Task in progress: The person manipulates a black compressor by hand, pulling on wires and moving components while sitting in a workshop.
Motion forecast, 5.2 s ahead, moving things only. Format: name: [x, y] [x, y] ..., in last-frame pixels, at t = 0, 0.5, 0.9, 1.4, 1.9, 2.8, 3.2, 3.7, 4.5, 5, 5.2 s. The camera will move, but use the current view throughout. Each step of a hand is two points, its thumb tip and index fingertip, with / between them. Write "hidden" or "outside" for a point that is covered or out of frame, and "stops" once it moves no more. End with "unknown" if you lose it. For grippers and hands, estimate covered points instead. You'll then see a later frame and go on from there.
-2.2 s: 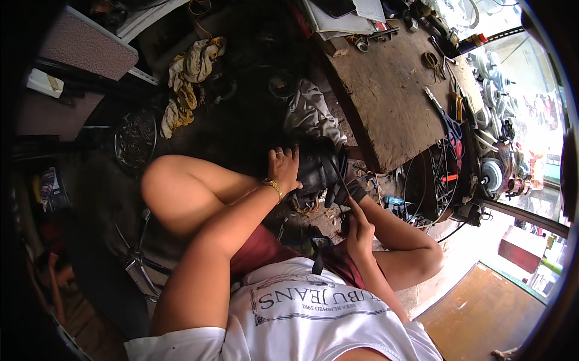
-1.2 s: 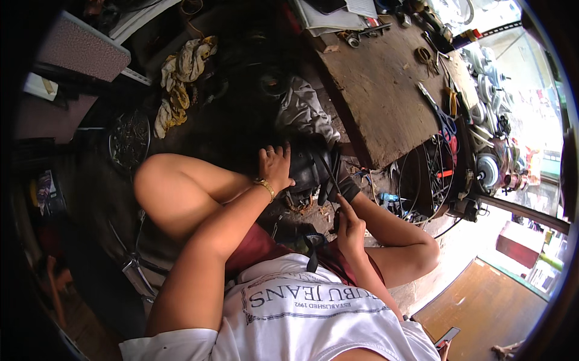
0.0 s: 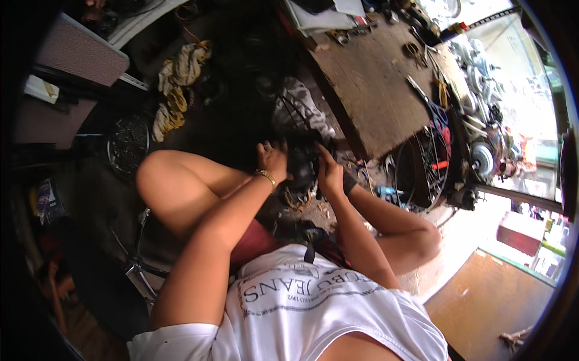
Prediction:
black hacksaw: [306, 123] [304, 127] [299, 132] [311, 133] [308, 133] [308, 132] [327, 175] [328, 172] [320, 150] [316, 150] [321, 166]
left hand: [289, 179]/[282, 141] [291, 185]/[285, 147] [290, 181]/[284, 142] [269, 132]/[259, 127] [259, 106]/[257, 100] [297, 161]/[282, 138] [295, 179]/[279, 144] [295, 182]/[279, 148] stops
right hand: [320, 160]/[318, 146] [318, 161]/[316, 147] [314, 165]/[311, 150] [319, 166]/[321, 148] [317, 167]/[319, 150] [317, 160]/[319, 143] [337, 207]/[335, 189] [337, 201]/[334, 185] [326, 178]/[325, 161] [326, 178]/[323, 163] [331, 195]/[325, 179]

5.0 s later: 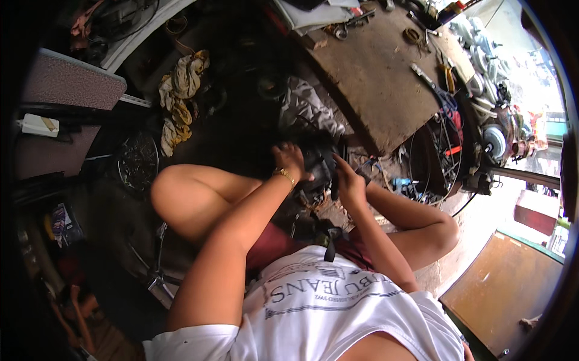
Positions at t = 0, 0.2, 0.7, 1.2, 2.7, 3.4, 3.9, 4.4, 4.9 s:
black hacksaw: [328, 144] [334, 159] [327, 141] [323, 136] [317, 125] [341, 173] [340, 169] [316, 139] [336, 167]
right hand: [341, 173]/[337, 158] [347, 189]/[340, 173] [343, 179]/[338, 163] [335, 171]/[331, 155] [335, 164]/[332, 150] [352, 196]/[346, 181] [353, 196]/[346, 179] [330, 175]/[335, 152] [356, 191]/[364, 170]

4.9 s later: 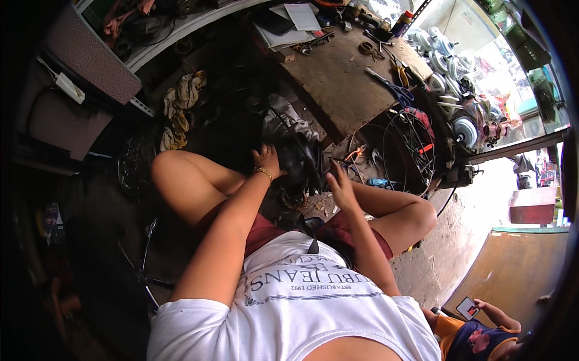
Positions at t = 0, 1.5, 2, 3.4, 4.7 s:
black hacksaw: [309, 158] [309, 158] [309, 158] [310, 141] [309, 154]
right hand: [327, 176]/[334, 160] [495, 167]/[504, 161] [340, 204]/[343, 186] [302, 174]/[309, 153] [298, 145]/[299, 131]

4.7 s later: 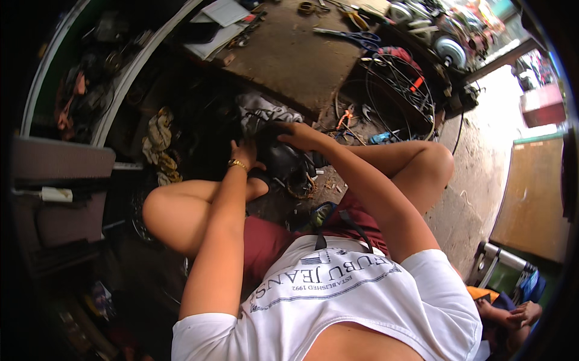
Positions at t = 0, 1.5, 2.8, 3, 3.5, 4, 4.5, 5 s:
black hacksaw: [294, 143] [291, 132] [294, 144] [275, 128] [281, 130] [286, 129] [287, 133] [287, 137]
left hand: [264, 170]/[252, 139] [271, 171]/[265, 141] [286, 169]/[263, 145] stops
right hand: [279, 140]/[275, 123] [305, 156]/[308, 141] [313, 166]/[300, 149] [298, 150]/[289, 135] [304, 154]/[296, 141] [304, 155]/[295, 141] [306, 157]/[299, 143] [307, 157]/[300, 142]

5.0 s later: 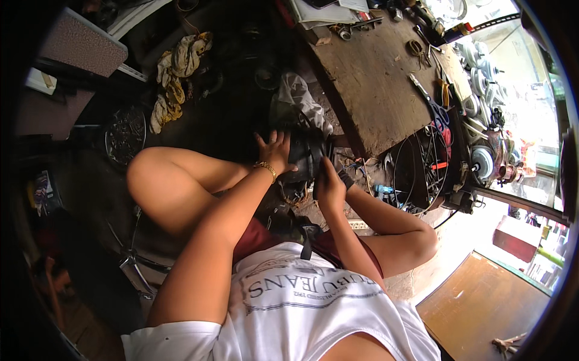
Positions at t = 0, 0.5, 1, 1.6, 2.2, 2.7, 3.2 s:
black hacksaw: [320, 149] [327, 160] [330, 171] [328, 174] [319, 126] [310, 124] [314, 128]
right hand: [326, 178]/[328, 160] [329, 185]/[331, 167] [334, 199]/[335, 184] [332, 199]/[333, 185] [323, 169]/[326, 153] [318, 159]/[320, 142] [319, 159]/[322, 142]

